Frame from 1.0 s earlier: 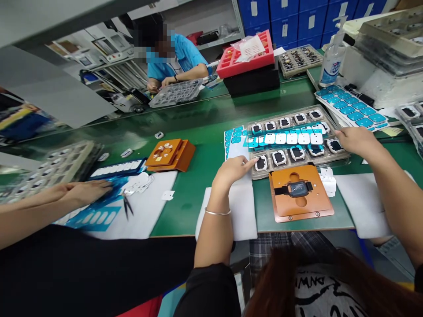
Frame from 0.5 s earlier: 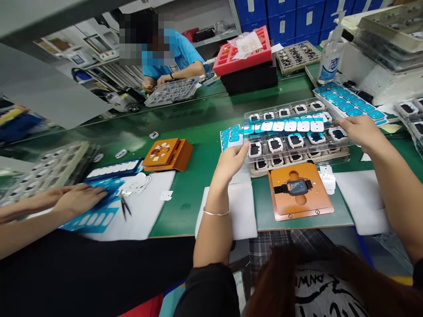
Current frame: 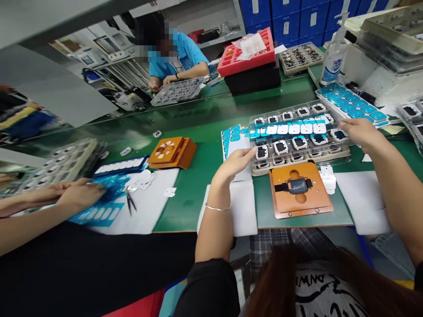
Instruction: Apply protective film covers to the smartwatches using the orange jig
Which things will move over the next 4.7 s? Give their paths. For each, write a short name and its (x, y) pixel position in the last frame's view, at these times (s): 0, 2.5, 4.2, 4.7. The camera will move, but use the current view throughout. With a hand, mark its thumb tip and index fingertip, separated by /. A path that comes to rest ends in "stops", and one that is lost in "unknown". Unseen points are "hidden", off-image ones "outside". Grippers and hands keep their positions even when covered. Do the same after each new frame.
clear plastic tray of watch cases: (296, 133) (306, 114) (296, 148) hidden
clear plastic tray of watch cases: (301, 158) (182, 123) (254, 121) (287, 140)
blue film strip with white covers: (288, 129) (288, 129) (305, 127) (329, 111)
left hand: (255, 144)/(257, 152) (158, 150)/(143, 145) (212, 136)/(207, 133) (247, 139)/(244, 132)
right hand: (338, 122)/(336, 121) (346, 112)/(348, 102) (317, 123)/(327, 115) (335, 117)/(349, 100)

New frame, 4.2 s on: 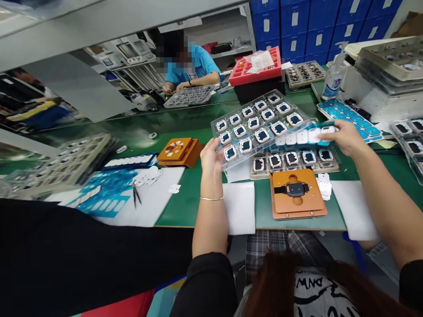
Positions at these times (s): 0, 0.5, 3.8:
clear plastic tray of watch cases: (259, 129) (288, 147) (291, 145)
blue film strip with white covers: (304, 137) (325, 124) (290, 143)
left hand: (219, 139)/(214, 137) (251, 144)/(249, 138) (292, 186)/(289, 169)
right hand: (316, 134)/(325, 127) (330, 129)/(342, 116) unknown

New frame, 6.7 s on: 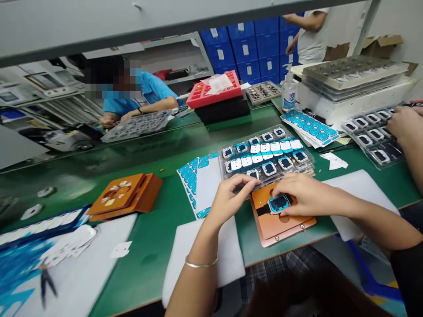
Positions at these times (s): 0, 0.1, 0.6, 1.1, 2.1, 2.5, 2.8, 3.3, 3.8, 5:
white smartwatch case with blue film: (280, 203) (280, 205) (276, 215) (275, 211) (278, 227) (279, 238) (269, 196) (263, 196) (270, 202) (164, 204)
protective cover with white backing: hidden hidden hidden hidden hidden hidden (273, 187) (267, 197) (272, 204) hidden
left hand: (256, 181)/(260, 184) (257, 182)/(261, 185) (257, 183)/(261, 187) (258, 183)/(261, 186) (219, 162)/(222, 169) (228, 165)/(232, 171) (263, 219)/(257, 178) (273, 211)/(265, 187) (276, 213)/(276, 189) (186, 200)/(169, 198)
right hand: (282, 214)/(275, 204) (282, 214)/(274, 204) (283, 212)/(271, 202) (282, 211)/(272, 201) (247, 224)/(228, 199) (278, 220)/(269, 198) (277, 198)/(270, 182) (272, 190)/(272, 188) (269, 195)/(277, 194) unknown

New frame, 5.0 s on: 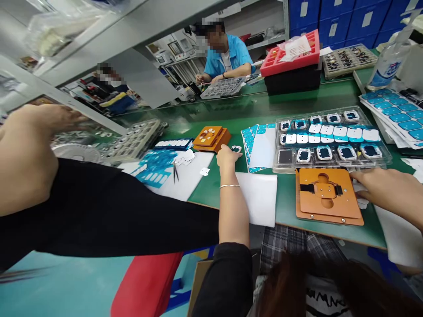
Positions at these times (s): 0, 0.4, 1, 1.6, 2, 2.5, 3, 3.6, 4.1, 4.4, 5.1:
blue film strip with white covers: (329, 136) (329, 136) (329, 136) (317, 135) (317, 138) (312, 136) (326, 148) (331, 146) (333, 147) (322, 145) (331, 140)
white smartwatch case with blue film: (236, 150) (236, 126) stops
protective cover with white backing: hidden hidden hidden hidden hidden (292, 136) (305, 142) (324, 153) (331, 153) (341, 165) (327, 190)
left hand: (242, 155)/(232, 149) (250, 143)/(239, 139) (267, 153)/(261, 146) (273, 132)/(273, 133) (291, 136)/(308, 145) (295, 141)/(284, 140) (316, 161)/(311, 164) (313, 159)/(311, 158) (313, 159)/(315, 152) (296, 145)/(280, 128) (305, 156)/(308, 148)

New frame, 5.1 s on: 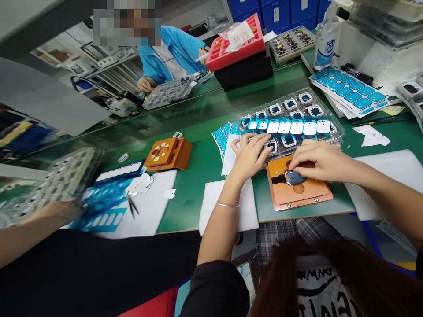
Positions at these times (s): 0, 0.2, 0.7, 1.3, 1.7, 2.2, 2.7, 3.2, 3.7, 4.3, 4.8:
white smartwatch case with blue film: (271, 146) (271, 146) (281, 149) (285, 160) (298, 171) (288, 161) (288, 160) (292, 164) (294, 175) stops
left hand: (272, 147)/(273, 138) (274, 152)/(272, 149) (280, 161)/(278, 155) (283, 178)/(285, 169) (291, 176)/(291, 174) (284, 165)/(281, 161) (282, 164)/(283, 152) (286, 179)/(286, 169) (267, 155)/(275, 161) (266, 152)/(273, 159) (212, 130)/(236, 140)
right hand: (294, 166)/(291, 173) (294, 167)/(291, 174) (296, 151)/(289, 147) (297, 164)/(291, 167) (291, 166)/(277, 159) (289, 169)/(281, 152) (287, 168)/(285, 155) (290, 173)/(296, 163) (293, 183)/(297, 172) (293, 186)/(286, 163) (258, 188)/(241, 164)

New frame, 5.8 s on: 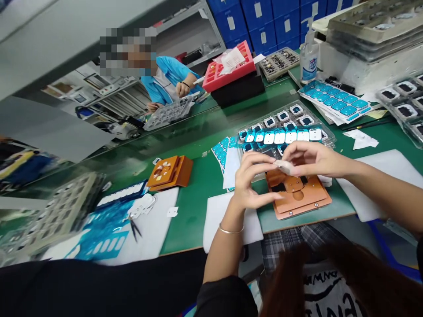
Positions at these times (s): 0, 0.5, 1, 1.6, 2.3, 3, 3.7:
blue film strip with white covers: (283, 137) (283, 137) (283, 137) (283, 137) (283, 137) (283, 137) (273, 142)
white smartwatch case with blue film: (284, 167) (280, 170) (285, 175) (267, 164) (240, 146) (193, 153) (193, 153)
protective cover with white backing: (284, 167) (280, 172) (284, 179) (317, 152) hidden hidden hidden
left hand: (283, 195)/(276, 167) (288, 191)/(275, 165) (290, 190)/(285, 166) (272, 188)/(258, 159) (242, 157)/(234, 152) (221, 164)/(214, 165) (253, 152)/(264, 155)
right hand: (288, 179)/(284, 167) (284, 170)/(284, 163) (283, 173)/(285, 173) (312, 153)/(316, 151) (322, 159)/(318, 163) (317, 163)/(315, 158) (296, 151)/(294, 146)

